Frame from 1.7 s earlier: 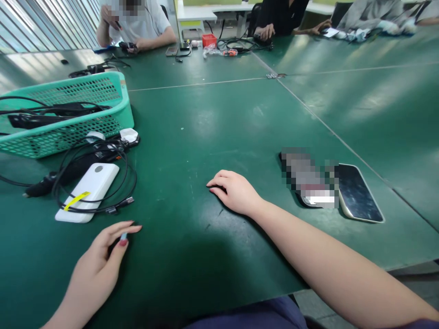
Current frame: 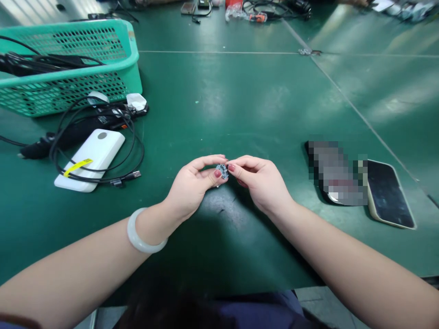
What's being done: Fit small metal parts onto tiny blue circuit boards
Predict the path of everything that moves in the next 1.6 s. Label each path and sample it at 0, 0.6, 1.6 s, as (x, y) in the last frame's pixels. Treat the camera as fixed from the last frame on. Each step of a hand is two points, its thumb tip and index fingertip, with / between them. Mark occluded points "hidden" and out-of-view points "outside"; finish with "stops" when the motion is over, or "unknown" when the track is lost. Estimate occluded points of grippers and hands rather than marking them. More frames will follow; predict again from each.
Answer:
tiny blue circuit board: (222, 171) (224, 175) (216, 163)
left hand: (226, 171)/(225, 161) (227, 173)/(227, 163) (216, 161)/(213, 157)
right hand: (226, 166)/(226, 167) (223, 168)/(227, 171) (243, 167)/(236, 171)

